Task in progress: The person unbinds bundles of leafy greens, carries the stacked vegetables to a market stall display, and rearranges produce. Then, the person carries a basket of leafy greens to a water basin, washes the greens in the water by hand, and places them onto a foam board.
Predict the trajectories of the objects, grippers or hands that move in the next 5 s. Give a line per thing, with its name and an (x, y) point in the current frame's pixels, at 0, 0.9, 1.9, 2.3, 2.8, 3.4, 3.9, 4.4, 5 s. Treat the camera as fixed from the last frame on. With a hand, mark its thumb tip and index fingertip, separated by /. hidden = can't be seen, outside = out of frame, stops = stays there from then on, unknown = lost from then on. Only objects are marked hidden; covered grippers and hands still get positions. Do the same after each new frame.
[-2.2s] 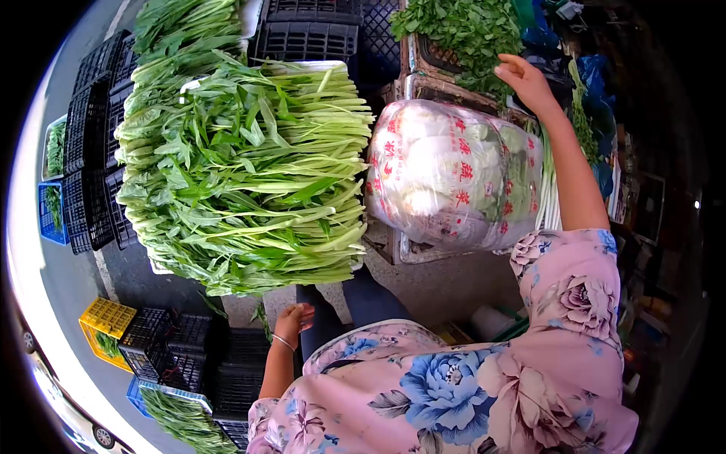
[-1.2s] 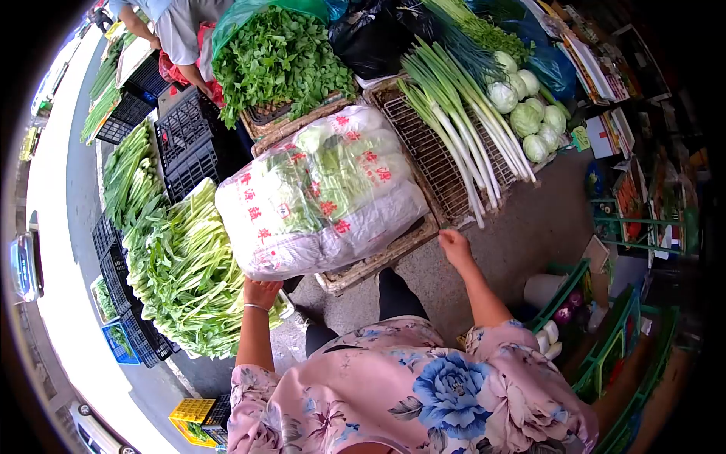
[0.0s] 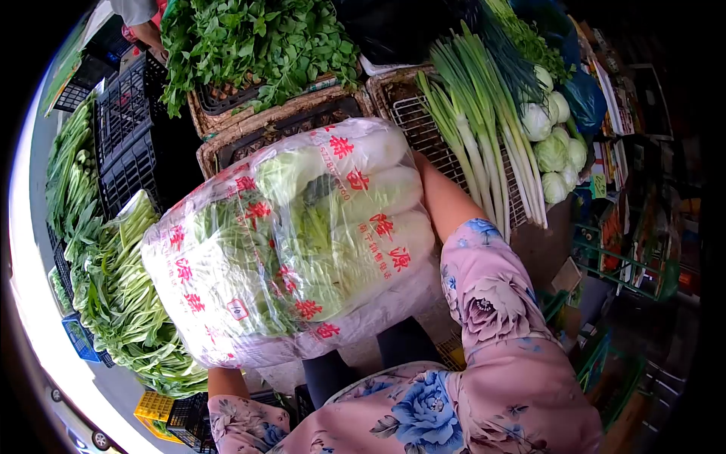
plastic bag of cabbages with red print: (293, 241) (335, 302) (436, 227) (448, 239) stops
foam tray piled with water spinach: (138, 295) (138, 295) (138, 295) (138, 295) (138, 295) (162, 325) (195, 313) (214, 291) (195, 307)
left hand: (198, 307)/(211, 292) (177, 278)/(198, 263) (369, 134)/(380, 141) (273, 354)/(284, 358) (204, 395)/(215, 377) (191, 389)/(190, 376) (218, 389)/(217, 378) (225, 380)/(224, 370) (226, 389)/(238, 377)

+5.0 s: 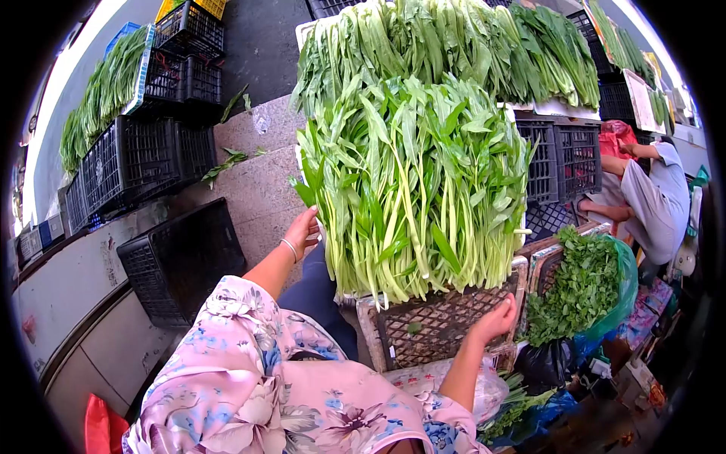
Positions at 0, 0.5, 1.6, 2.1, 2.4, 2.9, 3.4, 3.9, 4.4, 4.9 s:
foam tray piled with water spinach: (412, 187) (437, 163) (437, 163) (437, 163) hidden hidden hidden hidden hidden hidden
yellow basket of leafy greens: (191, 7) (191, 7) (191, 7) (191, 7) (191, 7) (191, 7) (191, 7) (193, 2) (201, 5) outside
left hand: (313, 207)/(317, 213) (281, 290)/(281, 286) (122, 213)/(126, 213) (133, 165)/(136, 167) (160, 103)/(163, 107) (169, 15)/(170, 18) outside (185, 6)/(185, 12) (174, 22)/(175, 24) outside
right hand: (509, 300)/(509, 295) (370, 389)/(367, 384) (268, 236)/(272, 236) (317, 142)/(327, 144) outside outside outside outside outside outside

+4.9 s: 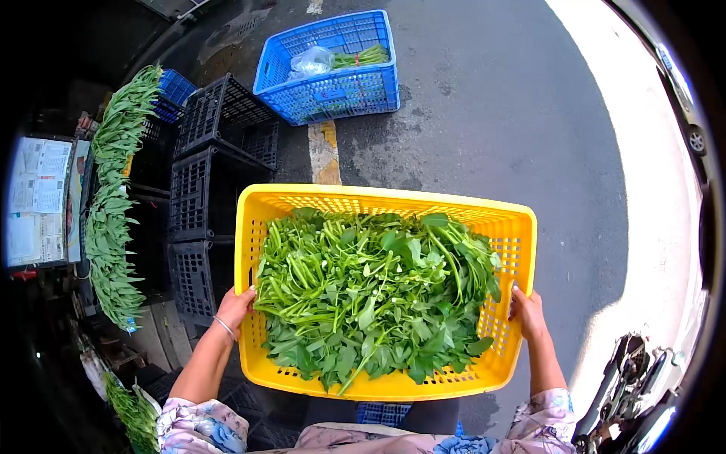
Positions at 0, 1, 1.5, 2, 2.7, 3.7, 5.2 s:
yellow basket of leafy greens: (381, 292) (606, 102) outside outside outside (175, 14) (144, 82)
left hand: (255, 287)/(258, 290) outside unknown

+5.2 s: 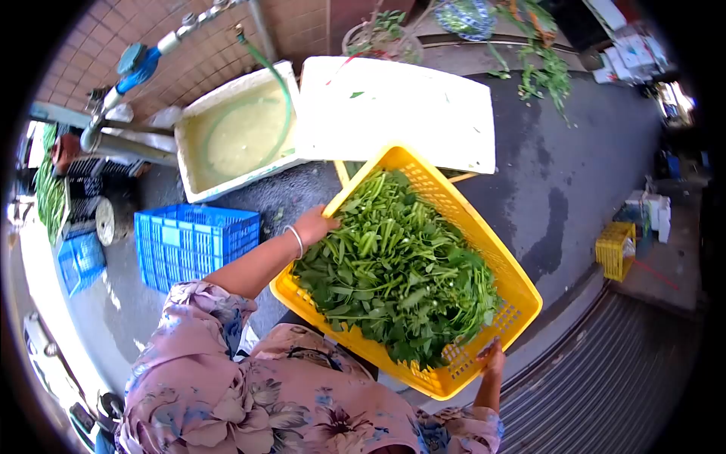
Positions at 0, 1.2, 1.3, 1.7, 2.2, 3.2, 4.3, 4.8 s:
yellow basket of leafy greens: (403, 270) (404, 280) (405, 278) (402, 272) (414, 265) (419, 255) (430, 250) (450, 276)
white foam board: (395, 113) (330, 102) (317, 105) (239, 168) (169, 321) (200, 317) stops
left hand: (333, 226)/(330, 221) (249, 160)/(250, 160) (235, 166)/(237, 166) (178, 283)/(188, 277) (229, 393)/(233, 376) (329, 307)/(322, 287) (347, 331)/(345, 323) (380, 362)/(372, 358)
right hand: (498, 337)/(491, 347) (511, 301)/(510, 314) (513, 297)/(511, 309) (511, 291)/(508, 301) (517, 283)/(516, 294) (518, 276)/(518, 289) (543, 247)/(541, 257) (508, 265)/(531, 235)

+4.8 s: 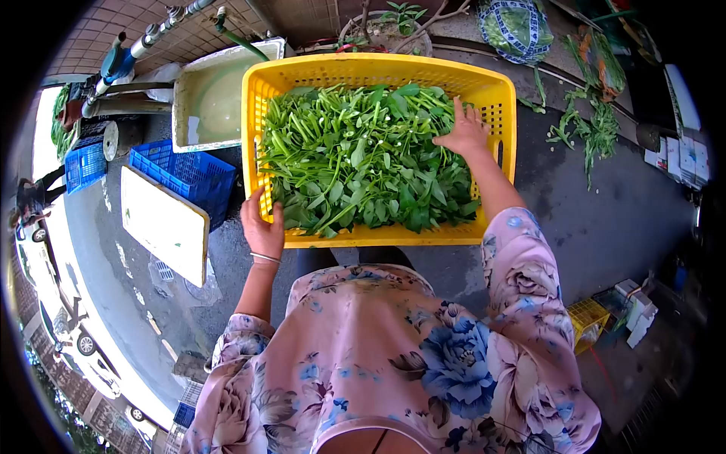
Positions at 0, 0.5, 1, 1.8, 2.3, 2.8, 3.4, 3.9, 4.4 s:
bunch of leafy greens: hidden hidden hidden hidden (386, 156) (390, 194) stops
left hand: (276, 206)/(263, 188) (340, 219)/(335, 201) (365, 168)/(359, 159) (350, 158)/(354, 161) (338, 125)/(360, 139) (370, 192)/(383, 195) (291, 151)/(316, 159) (338, 102)/(323, 98) (381, 164)/(365, 184)
right hand: (441, 136)/(459, 100) (500, 149)/(504, 137) (421, 169)/(432, 157) (406, 77)/(425, 95) (379, 123)/(399, 121) (407, 188)/(420, 176) (403, 198)/(419, 186) (401, 200)/(422, 187) (405, 189)/(422, 182)

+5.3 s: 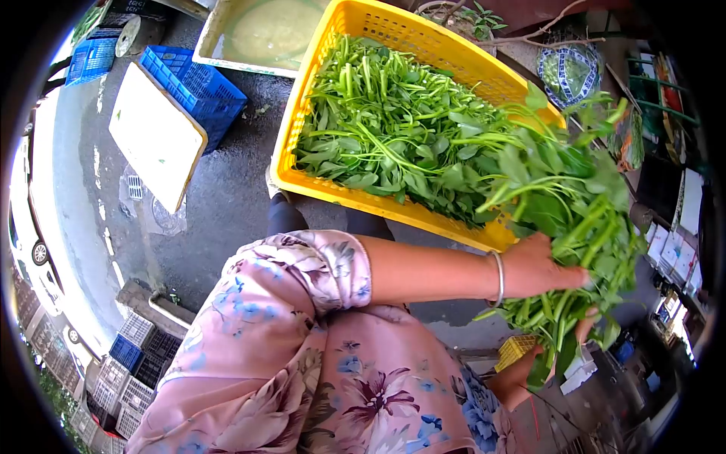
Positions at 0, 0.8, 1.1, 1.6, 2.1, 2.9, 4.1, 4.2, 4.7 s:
bunch of leafy greens: (561, 221) (158, 43) (226, 11) (252, 13) (265, 30) (272, 44) (255, 26) (248, 28) (159, 65)
left hand: (578, 277)/(567, 258) (144, 61)/(169, 52) (219, 33)/(224, 31) (244, 14)/(240, 9) (237, 19)/(229, 29) (259, 29)/(260, 41) (252, 18)/(257, 25) (244, 18)/(251, 24) (148, 62)/(157, 61)
right hand: (584, 297)/(578, 279) (161, 56)/(195, 35) (229, 29)/(248, 21) (279, 43)/(302, 48) (264, 36)/(295, 35) (290, 46)/(290, 54) (264, 15)/(268, 23) (259, 17)/(267, 24) (158, 58)/(163, 56)

